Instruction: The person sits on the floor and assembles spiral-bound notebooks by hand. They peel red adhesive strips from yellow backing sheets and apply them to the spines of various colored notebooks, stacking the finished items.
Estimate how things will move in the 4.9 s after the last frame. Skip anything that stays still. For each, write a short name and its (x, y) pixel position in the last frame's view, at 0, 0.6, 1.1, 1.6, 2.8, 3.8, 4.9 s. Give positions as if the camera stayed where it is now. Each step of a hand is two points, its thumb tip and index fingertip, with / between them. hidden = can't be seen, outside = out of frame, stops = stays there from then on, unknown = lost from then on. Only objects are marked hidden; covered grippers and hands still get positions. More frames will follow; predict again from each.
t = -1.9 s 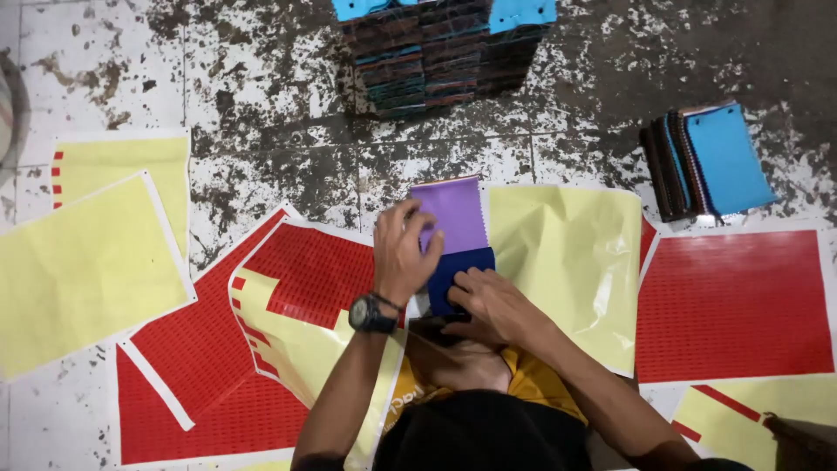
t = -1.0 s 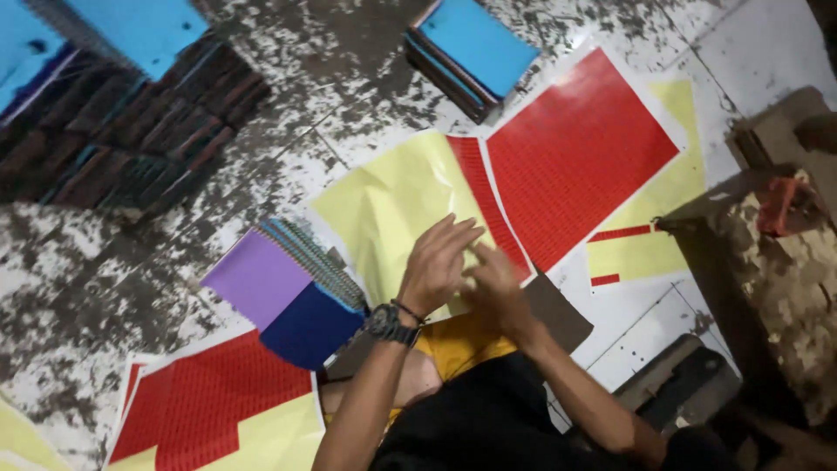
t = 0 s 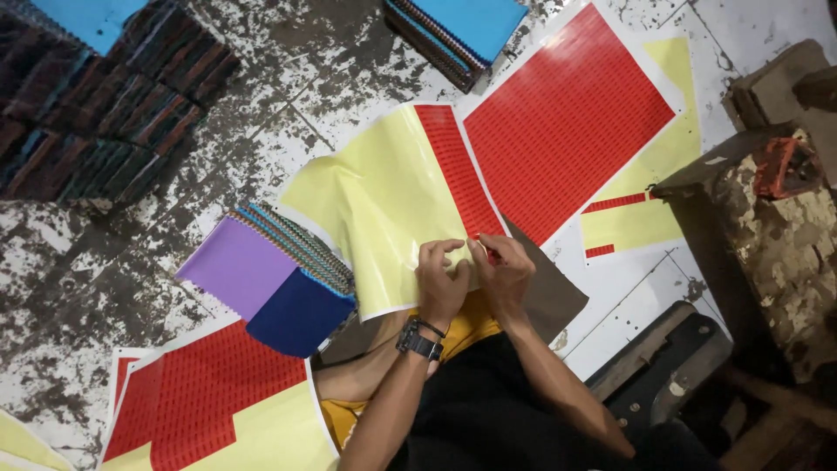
small red sticker: hidden (467, 237) (446, 214) (431, 214) (428, 194) (408, 195) (409, 198)
small red sticker: hidden hidden (474, 246) (451, 227) hidden hidden hidden
small red sticker: hidden hidden hidden hidden (469, 239) (452, 235) (451, 236)
left hand: (467, 262)/(465, 244) (465, 241)/(461, 235) (470, 249)/(444, 214) (462, 247)/(430, 214) (467, 241)/(430, 202) (420, 223)/(410, 199) (405, 227)/(407, 202)
right hand: (468, 243)/(481, 237) (468, 238)/(481, 229) (476, 257)/(477, 245) (469, 235)/(480, 229) (466, 256)/(472, 240) (451, 250)/(458, 240) (456, 244)/(464, 241)

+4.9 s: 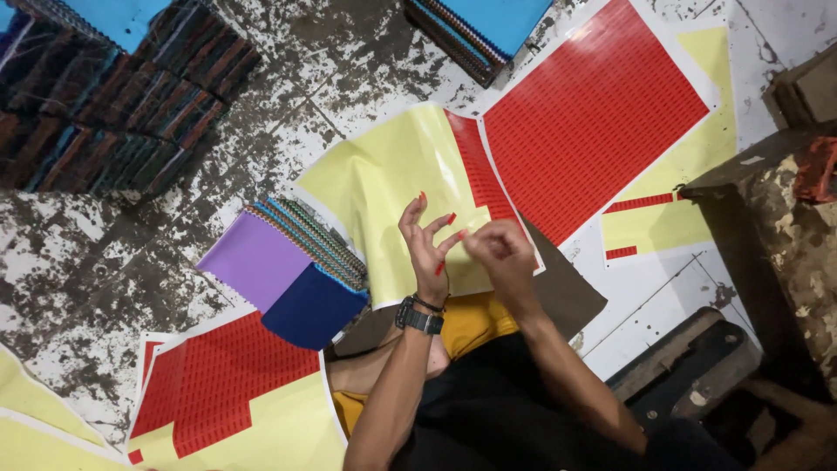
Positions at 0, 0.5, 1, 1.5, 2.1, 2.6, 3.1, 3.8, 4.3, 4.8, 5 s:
multicolored fabric swatch book: (286, 272) (286, 272) (286, 272) (286, 272) (286, 272) (286, 272) (286, 272) (292, 277) (291, 277) (278, 283) (273, 287)
small red sticker: (421, 195) (419, 193) (423, 193) (381, 190) (159, 330) (174, 327) (183, 284) (192, 271) (190, 272) hidden hidden
small red sticker: hidden hidden hidden (394, 186) hidden hidden hidden hidden hidden (161, 309) (167, 288)
small red sticker: (451, 218) (449, 215) (452, 215) (422, 201) hidden hidden hidden hidden hidden hidden hidden
small red sticker: (463, 234) (458, 231) (462, 230) (438, 211) hidden hidden hidden hidden hidden hidden hidden
small red sticker: (439, 267) (437, 264) (439, 265) (350, 311) (173, 403) (193, 382) hidden hidden hidden hidden hidden
small red sticker: hidden (442, 277) (446, 278) (416, 265) (186, 422) hidden hidden hidden hidden hidden hidden
left hand: (416, 225)/(419, 198) (411, 221)/(416, 197) (415, 219)/(420, 196) (419, 257)/(382, 194) (94, 364)/(158, 323) (129, 351)/(131, 319) (197, 324)/(172, 309) (182, 309)/(180, 287) (185, 318)/(143, 294) (165, 325)/(116, 302) (183, 312)/(139, 286)
right hand: (467, 242)/(476, 239) (468, 229)/(486, 218) (474, 206)/(487, 201) (415, 282)/(422, 273) (190, 312)/(183, 309) (191, 319)/(186, 318) (192, 283)/(197, 273) (219, 260)/(200, 242) (188, 255)/(201, 253) (202, 288)/(192, 280) (181, 289)/(174, 284)

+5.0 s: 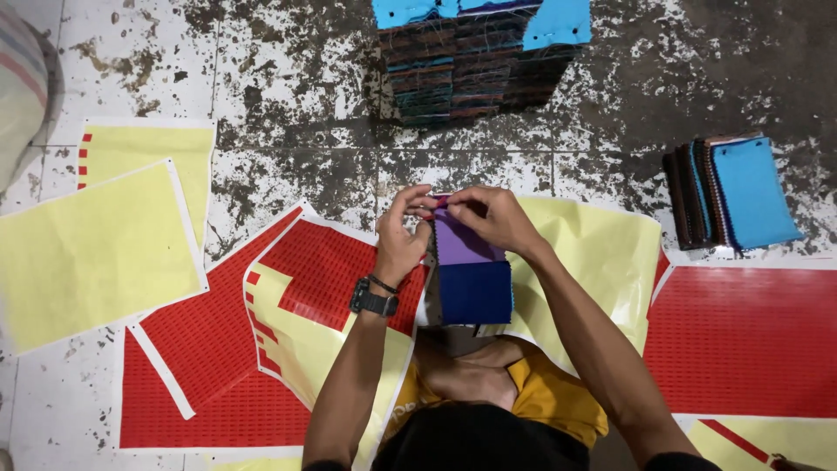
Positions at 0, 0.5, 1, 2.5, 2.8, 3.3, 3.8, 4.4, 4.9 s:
small red sticker: hidden hidden hidden hidden hidden hidden (412, 210) (439, 220) (445, 201)
left hand: (422, 223)/(429, 187) (424, 226)/(433, 195) (412, 219)/(431, 205) (420, 220)/(431, 193) (411, 220)/(428, 201) (426, 212)/(442, 202) (400, 210)/(407, 189) (424, 213)/(436, 189) (413, 220)/(428, 206)
right hand: (454, 212)/(449, 205) (454, 213)/(451, 208) (458, 207)/(457, 205) (452, 218)/(451, 214) (453, 208)/(453, 207) (463, 199)/(459, 185) (466, 223)/(470, 221) (455, 227)/(452, 223) (456, 206)/(453, 206)

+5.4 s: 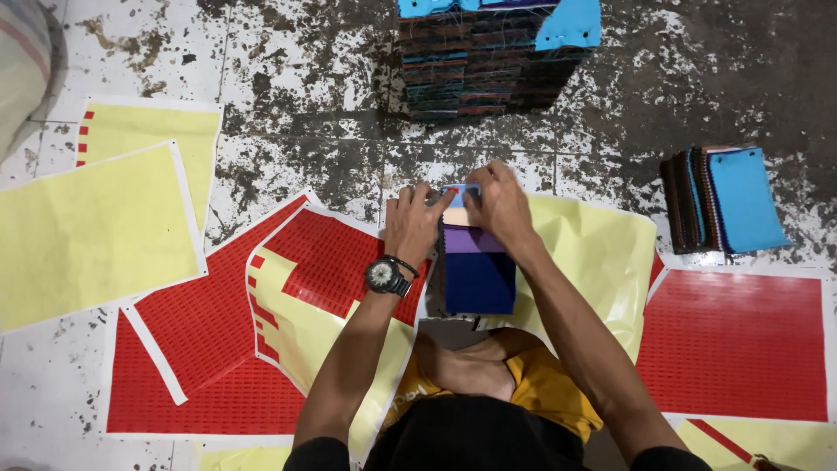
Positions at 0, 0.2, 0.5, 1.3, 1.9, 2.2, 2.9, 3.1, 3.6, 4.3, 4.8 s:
small red sticker: hidden hidden (426, 187) (453, 197) (453, 189) (451, 194) hidden hidden hidden hidden hidden
small red sticker: hidden hidden (423, 229) hidden hidden hidden (444, 229) (451, 214) (453, 195) (454, 194) hidden
left hand: (432, 206)/(451, 193) (426, 211)/(445, 195) (421, 200)/(431, 180) (426, 197)/(432, 188) (434, 203)/(454, 189) (435, 210)/(452, 199) (440, 173)/(452, 171) (415, 170)/(418, 159) (433, 204)/(444, 199) (428, 205)/(442, 192) (442, 175)/(455, 169)
right hand: (470, 197)/(472, 184) (473, 192)/(471, 192) (476, 226)/(479, 222) (460, 201)/(458, 201) (468, 197)/(469, 180) (468, 191)/(473, 199) (456, 232)/(452, 229) (460, 221)/(456, 219) (462, 201)/(461, 201) (468, 194)/(470, 196) (459, 232)/(456, 225)

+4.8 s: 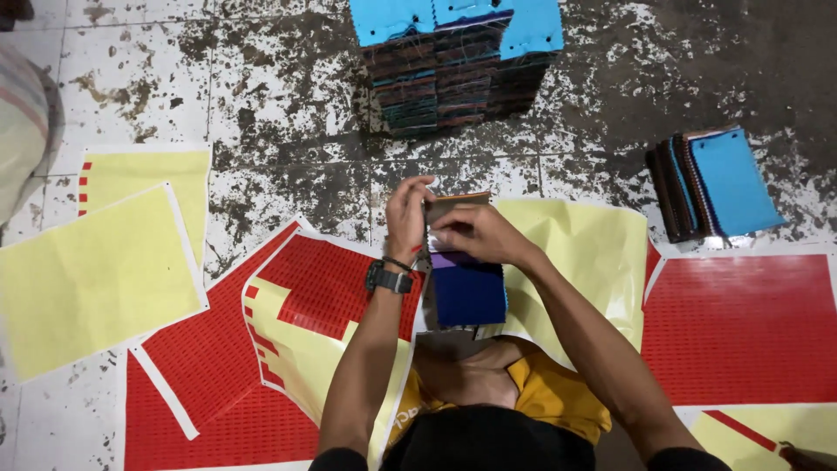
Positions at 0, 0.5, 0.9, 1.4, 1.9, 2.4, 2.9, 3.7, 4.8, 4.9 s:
multicolored fabric swatch book: (467, 260) (467, 260) (468, 261) (469, 258) (464, 259) (464, 258) (464, 261) (459, 258) (484, 256) (484, 256)
glossy yellow backing sheet with red stickers: (575, 273) (575, 273) (575, 273) (575, 273) (575, 273) (575, 273) (575, 273) (575, 273) (571, 287) (568, 292)
small red sticker: (417, 249) (433, 235) (437, 205) (436, 201) (436, 205) hidden hidden hidden hidden hidden
left hand: (422, 186)/(435, 179) (410, 175)/(416, 167) (409, 213)/(417, 207) (420, 213)/(436, 204) (410, 216)/(418, 195) (421, 194)/(441, 208) (412, 187)/(429, 196) (431, 218)/(438, 207) (627, 341)/(640, 306) (619, 348)/(625, 313)
right hand: (442, 240)/(439, 233) (445, 240)/(442, 237) (444, 214)/(443, 212) (448, 212)/(446, 205) (451, 199)/(457, 204) (463, 260)/(448, 215) (457, 220)/(453, 209) (453, 323)/(465, 300) (644, 348)/(643, 334) (643, 344)/(644, 333)

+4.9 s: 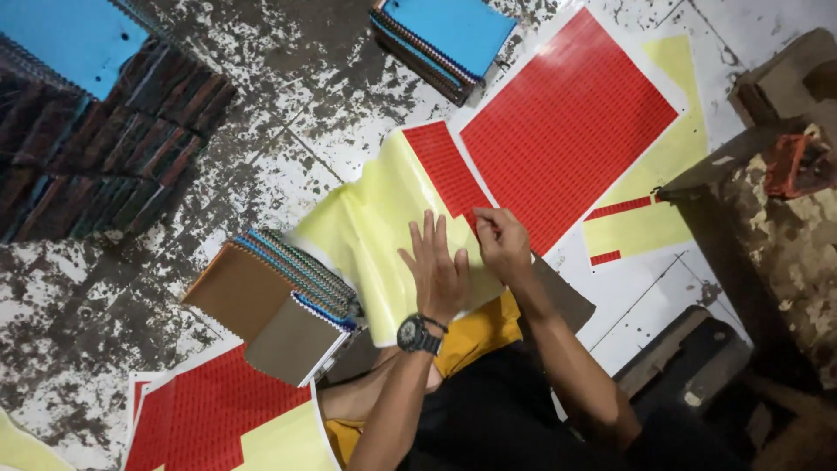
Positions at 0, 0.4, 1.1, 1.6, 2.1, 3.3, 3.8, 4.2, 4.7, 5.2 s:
glossy yellow backing sheet with red stickers: (396, 232) (411, 247) (398, 241) (407, 238) (406, 239) (400, 233) (400, 236) (398, 233) (399, 233) (403, 228)
small red sticker: hidden hidden (465, 235) (442, 221) (432, 214) (428, 196) (422, 209) (411, 186) (400, 189) (390, 186)
small red sticker: hidden hidden hidden hidden (454, 232) (435, 204) (425, 195) (418, 188) (412, 193) (397, 189)
small red sticker: hidden hidden hidden hidden hidden (460, 232) (441, 240) (435, 209) (428, 211) (421, 206)
small red sticker: hidden hidden hidden hidden hidden hidden hidden (458, 228) (447, 219) (443, 219)
left hand: (462, 248)/(442, 216) (464, 258)/(448, 234) (462, 241)/(457, 237) (455, 243)/(441, 224) (456, 238)/(431, 218) (457, 229)/(423, 197) (453, 239)/(420, 212) (454, 225)/(416, 190) (446, 221)/(411, 195) (411, 211)/(397, 191)
right hand: (479, 224)/(474, 213) (459, 236)/(476, 225) (465, 255)/(463, 237) (460, 232)/(470, 225) (457, 226)/(469, 219) (467, 242)/(458, 229) (449, 217)/(463, 211) (465, 239)/(460, 228) (455, 213)/(465, 204) (450, 225)/(460, 225)

